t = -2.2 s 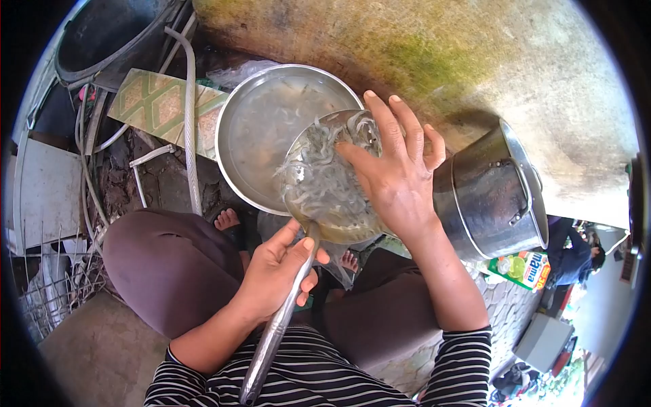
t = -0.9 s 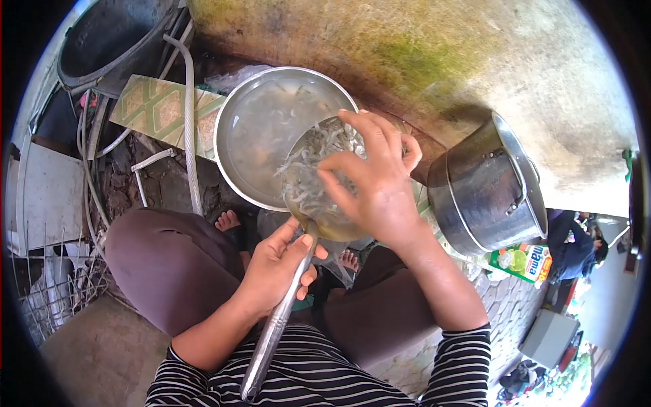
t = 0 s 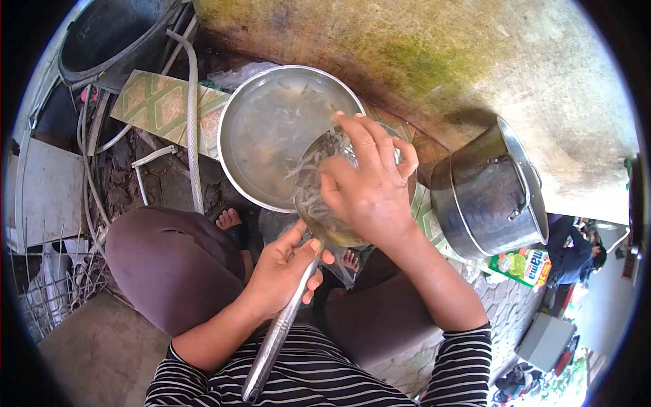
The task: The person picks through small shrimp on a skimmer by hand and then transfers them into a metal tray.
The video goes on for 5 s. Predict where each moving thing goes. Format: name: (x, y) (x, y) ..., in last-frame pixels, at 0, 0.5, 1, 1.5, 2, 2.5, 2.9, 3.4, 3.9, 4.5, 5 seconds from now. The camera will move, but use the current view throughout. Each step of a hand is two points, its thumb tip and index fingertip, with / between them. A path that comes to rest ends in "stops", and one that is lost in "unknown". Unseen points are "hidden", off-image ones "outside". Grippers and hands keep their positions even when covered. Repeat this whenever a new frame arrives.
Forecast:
metal skimmer with small shrimp: (333, 193) (336, 192) (341, 188) (339, 180) (319, 167) (338, 177) (350, 179) (337, 172) (327, 158) (335, 165) (342, 169)
right hand: (333, 176)/(340, 172) (348, 171)/(349, 161) (381, 154)/(377, 146) (507, 230)/(503, 218) (397, 337)/(394, 336) (365, 334)/(365, 329) (435, 321)/(434, 318) (419, 199)/(417, 182) (381, 127)/(374, 104) (379, 120)/(379, 111) (408, 104)/(407, 101)

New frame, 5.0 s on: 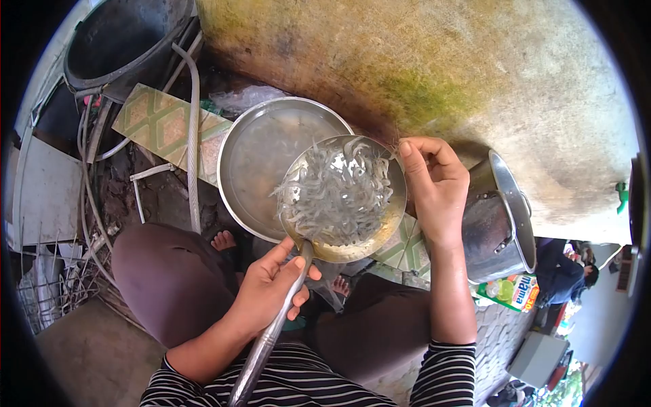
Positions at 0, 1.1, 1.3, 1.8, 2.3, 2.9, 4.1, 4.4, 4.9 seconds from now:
left hand: (300, 257)/(301, 234) (300, 257)/(302, 237) (300, 259)/(304, 238) (304, 261)/(306, 237) (304, 262)/(306, 240) (308, 265)/(309, 240) (309, 263)/(311, 242) (311, 267)/(313, 242) (308, 267)/(307, 243)
right hand: (403, 149)/(403, 145) (447, 154)/(449, 139) (418, 158)/(419, 148) (359, 179)/(363, 175) (361, 181)/(361, 177) (364, 178)/(367, 178) (368, 181)/(370, 175) (361, 180)/(365, 178) (387, 177)/(392, 169)

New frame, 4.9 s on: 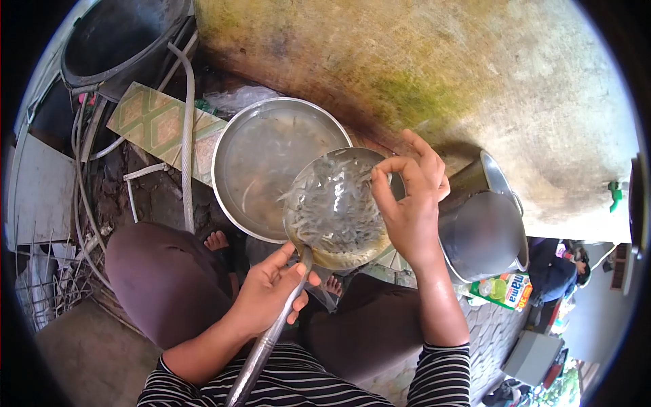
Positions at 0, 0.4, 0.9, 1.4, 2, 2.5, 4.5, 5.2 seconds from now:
right hand: (379, 176)/(384, 169) (385, 188)/(386, 182) (385, 190)/(387, 179) (364, 191)/(365, 180) (365, 183)/(369, 175) (376, 190)/(379, 179) (400, 196)/(405, 192) (456, 165)/(462, 148)

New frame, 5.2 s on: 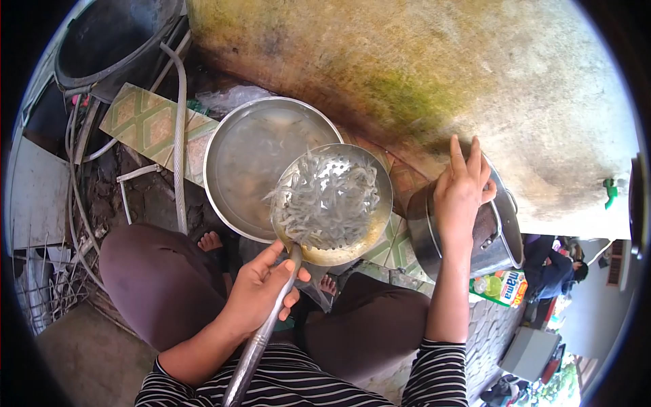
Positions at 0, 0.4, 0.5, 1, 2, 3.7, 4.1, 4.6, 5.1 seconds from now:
metal skimmer with small shrimp: (329, 213) (328, 214) (328, 213) (329, 213) (321, 212) (320, 204) (316, 202) (321, 207) (326, 212)
left hand: (291, 261)/(292, 239) (290, 262)/(291, 239) (290, 262)/(291, 239) (289, 262)/(291, 239) (289, 263)/(290, 237) (279, 259)/(279, 234) (275, 259)/(275, 231) (283, 261)/(282, 233) (290, 263)/(287, 237)
right hand: (449, 163)/(455, 146) (456, 162)/(469, 132) (454, 163)/(468, 136) (458, 165)/(454, 136) (361, 195)/(333, 183) (441, 129)/(443, 119) (432, 117)/(431, 104) (351, 149)/(353, 129) (345, 151)/(347, 142)

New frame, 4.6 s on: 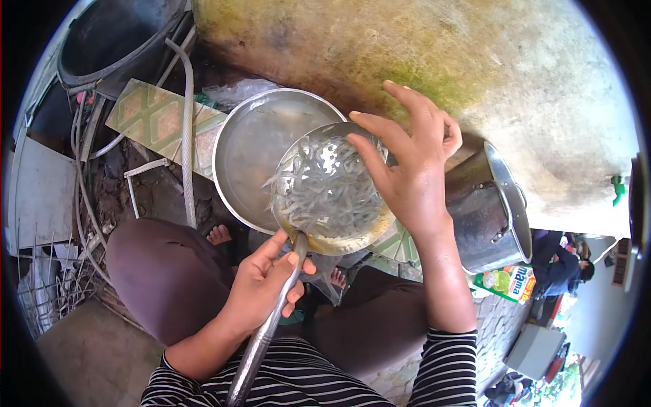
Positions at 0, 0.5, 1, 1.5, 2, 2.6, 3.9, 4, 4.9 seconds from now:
metal skimmer with small shrimp: (333, 198) (338, 204) (330, 200) (330, 199) (336, 202) (326, 206) hidden hidden (324, 213)
left hand: (294, 253)/(292, 226) (302, 256)/(298, 229) (276, 254)/(286, 234) (274, 248)/(290, 233) (288, 260)/(285, 229) (289, 259)/(293, 229) unknown
right hand: (363, 140)/(366, 119) (357, 142)/(359, 133) (469, 306)/(473, 299) (361, 354)/(361, 351) (450, 332)/(452, 324) (366, 203)/(337, 179) (367, 199)/(355, 187) (361, 203)/(347, 191) (339, 206)/(340, 204)

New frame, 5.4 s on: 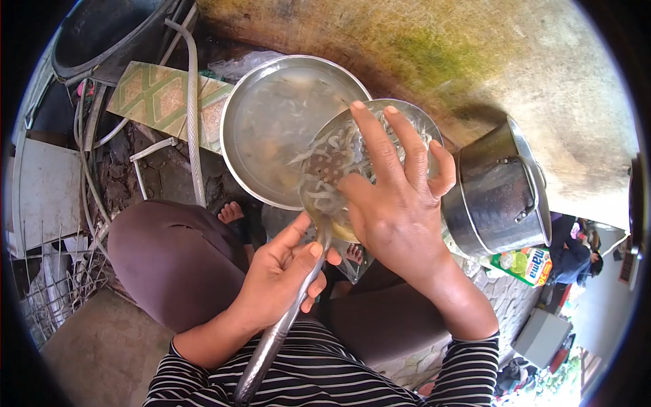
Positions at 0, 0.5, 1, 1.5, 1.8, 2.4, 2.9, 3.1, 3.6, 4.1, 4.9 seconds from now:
metal skimmer with small shrimp: (346, 182) (349, 180) (351, 178) (361, 182) (355, 182) (356, 175) (357, 168) (357, 169) (357, 170) hidden hidden
right hand: (360, 191)/(367, 195) (354, 182)/(356, 179) (342, 182)/(342, 181) (354, 173)/(358, 173) (375, 171)/(379, 167) (494, 130)/(496, 107) (492, 116)/(491, 106) (485, 125)/(487, 107) (437, 142)/(430, 128) (361, 206)/(346, 200) (375, 178)/(354, 170)

